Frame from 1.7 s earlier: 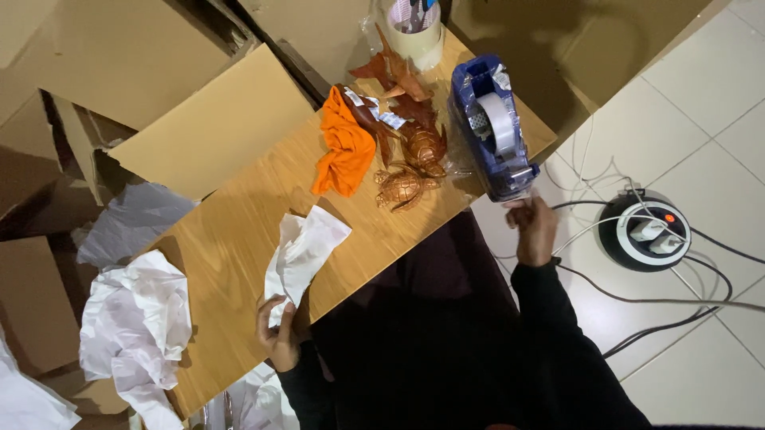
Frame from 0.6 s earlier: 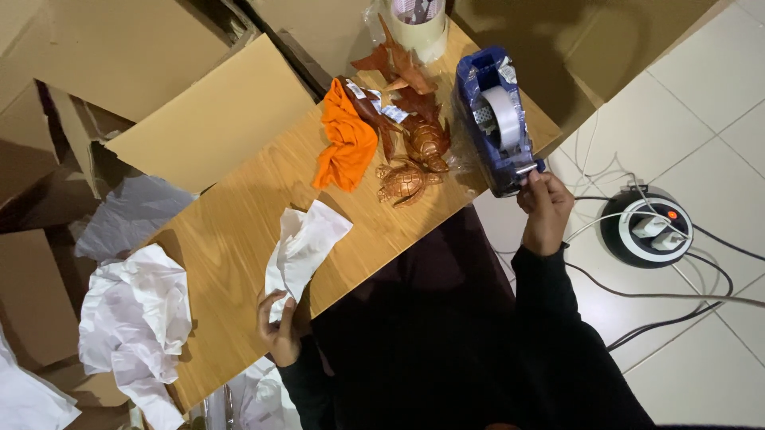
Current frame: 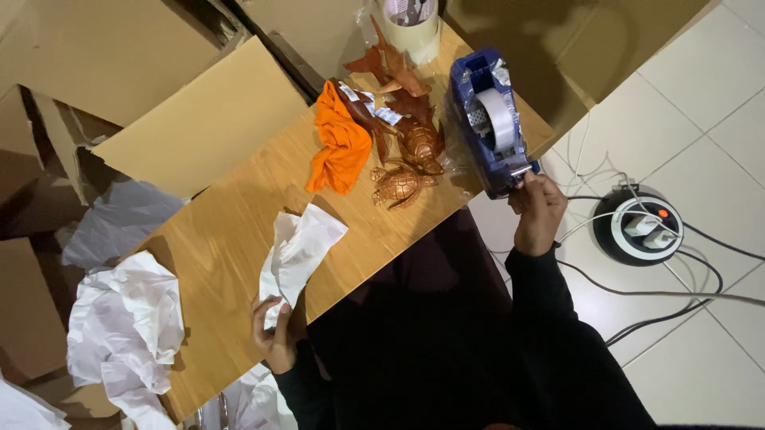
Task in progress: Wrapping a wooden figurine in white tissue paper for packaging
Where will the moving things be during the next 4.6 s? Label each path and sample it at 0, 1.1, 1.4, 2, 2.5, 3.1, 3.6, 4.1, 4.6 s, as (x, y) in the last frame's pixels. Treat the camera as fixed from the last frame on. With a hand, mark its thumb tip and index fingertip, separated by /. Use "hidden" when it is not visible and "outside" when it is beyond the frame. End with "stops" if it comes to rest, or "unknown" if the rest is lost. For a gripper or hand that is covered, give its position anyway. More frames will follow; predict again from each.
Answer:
figurine wrapped in white tissue paper: (295, 256) (297, 256) (298, 256) (298, 256) (297, 257) (296, 257) (296, 255) (291, 259) (267, 274)
left hand: (285, 305)/(281, 304) (287, 306)/(283, 303) (287, 305)/(284, 303) (288, 305)/(285, 303) (287, 306)/(284, 303) (287, 306)/(284, 303) (286, 305)/(283, 303) (284, 303)/(278, 300) (272, 312)/(261, 307)
right hand: (529, 172)/(520, 192) (532, 173)/(525, 195) (530, 175)/(522, 191) (529, 175)/(523, 190) (529, 176)/(525, 192) (525, 176)/(524, 199) (489, 201)/(486, 202) (394, 245)/(403, 214) (281, 311)/(280, 301)

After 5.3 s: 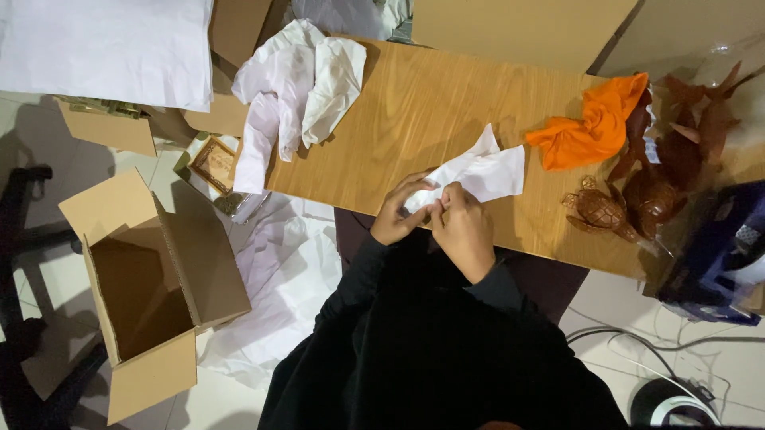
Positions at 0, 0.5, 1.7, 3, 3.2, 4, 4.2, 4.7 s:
figurine wrapped in white tissue paper: (470, 177) (467, 177) (469, 194) (477, 194) (476, 194) (481, 194) (485, 192) (494, 194)
left hand: (431, 207)/(432, 188) (432, 206)/(435, 196) (434, 216)/(428, 192) (475, 192)/(497, 183) (474, 191)/(494, 187) (479, 189)/(492, 175) (483, 187)/(487, 180) (496, 191)/(506, 178)
right hand: (435, 203)/(447, 204) (442, 205)/(469, 206) (482, 207)/(516, 167) (507, 183)/(500, 177) (516, 184)/(498, 178) (507, 193)/(520, 181) (510, 189)/(526, 176) outside

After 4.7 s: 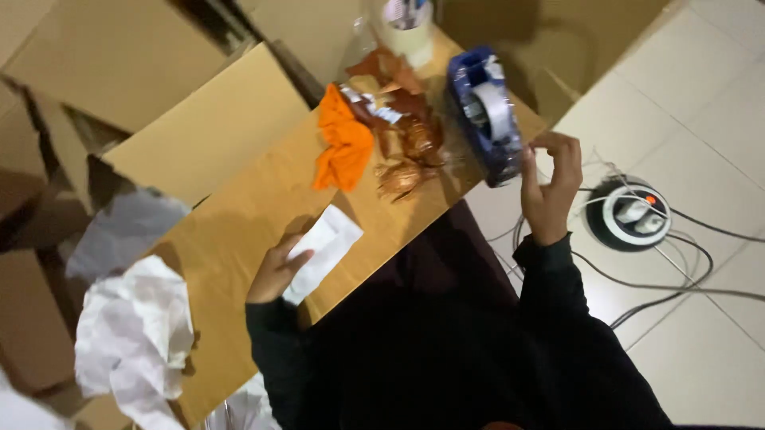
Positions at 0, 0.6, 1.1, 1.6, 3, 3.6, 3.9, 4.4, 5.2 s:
figurine wrapped in white tissue paper: (320, 252) (330, 252) (333, 250) (333, 248) stops
left hand: (317, 251)/(318, 233) (321, 249)/(327, 241) (328, 246)/(333, 239) stops
right hand: (523, 150)/(530, 146) (525, 144)/(523, 154) (535, 166)/(534, 183) (531, 165)/(523, 186) (534, 162)/(527, 187) (537, 161)/(527, 183) (535, 160)/(527, 182) (540, 162)/(527, 174) (533, 163)/(529, 187)

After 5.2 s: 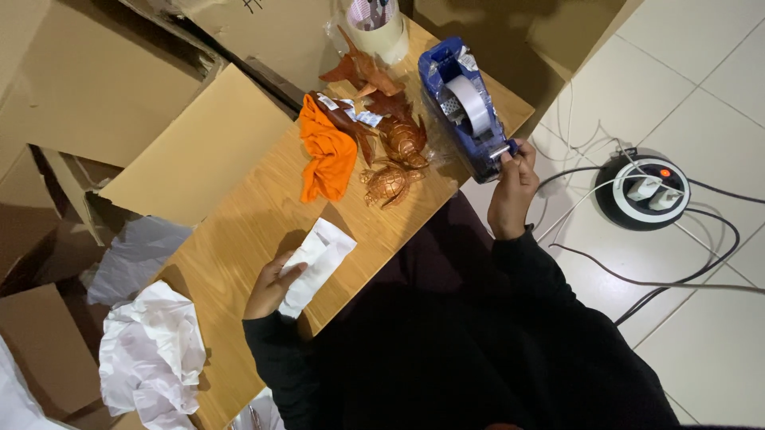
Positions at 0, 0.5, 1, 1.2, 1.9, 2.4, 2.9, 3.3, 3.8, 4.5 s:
right hand: (504, 154)/(504, 180) (502, 156)/(502, 180) (503, 156)/(503, 181) (502, 156)/(502, 182) (499, 159)/(500, 182) (498, 159)/(500, 180) (496, 160)/(499, 181) (496, 161)/(500, 183) (496, 161)/(500, 183) (397, 215)/(399, 221)

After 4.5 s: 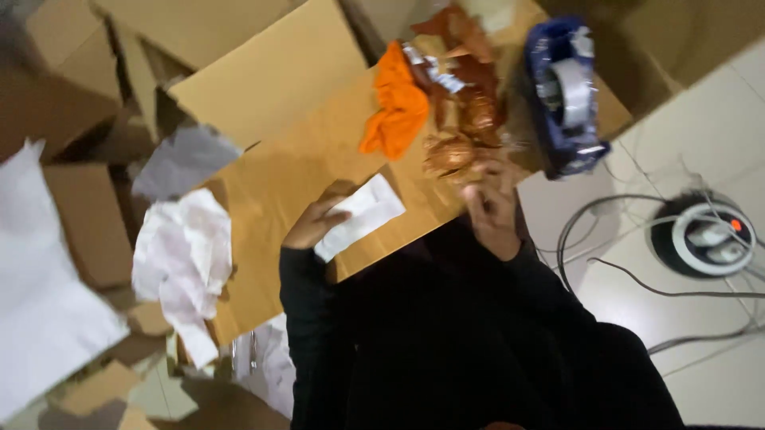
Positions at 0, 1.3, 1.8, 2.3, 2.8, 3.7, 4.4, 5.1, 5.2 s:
left hand: (354, 212)/(358, 195) (349, 223)/(350, 222) (362, 222)/(353, 218) (356, 224)/(356, 217) (344, 221)/(342, 216) (348, 225)/(350, 217) (353, 222)/(347, 221) stops
right hand: (468, 188)/(467, 195) (370, 222)/(381, 219) (376, 219)/(386, 214) (379, 221)/(385, 218) (382, 217)/(381, 216) (369, 222)/(375, 219) (358, 216)/(391, 213) (379, 214)/(376, 187) (381, 212)/(377, 188)

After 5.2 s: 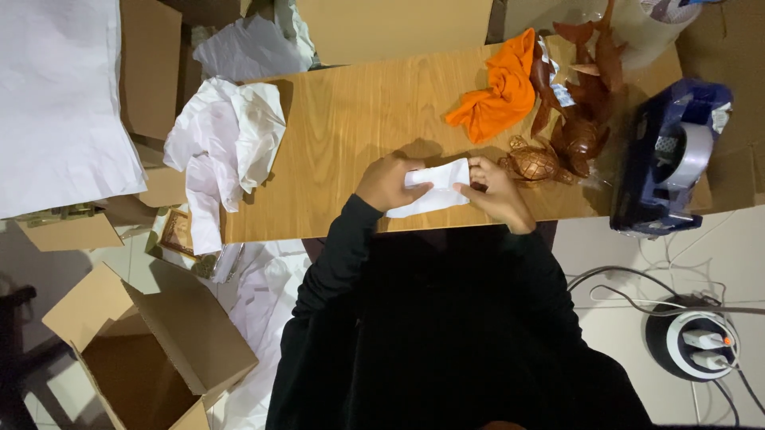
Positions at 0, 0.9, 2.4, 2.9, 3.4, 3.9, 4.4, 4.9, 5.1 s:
figurine wrapped in white tissue paper: (433, 189) (433, 190) (337, 176) (204, 142) (218, 145) (255, 160) (268, 181) (259, 184) (256, 183)
left hand: (430, 186)/(421, 182) (429, 187)/(422, 177) (334, 201)/(304, 183) (202, 160)/(181, 144) (227, 167)/(201, 145) (262, 188)/(229, 161) (273, 207)/(253, 181) (268, 207)/(244, 190) (272, 207)/(234, 189)
right hand: (456, 189)/(461, 164) (448, 195)/(458, 164) (424, 196)/(424, 181) (425, 195)/(424, 188) (421, 197)/(420, 192) (416, 201)/(415, 199) stops

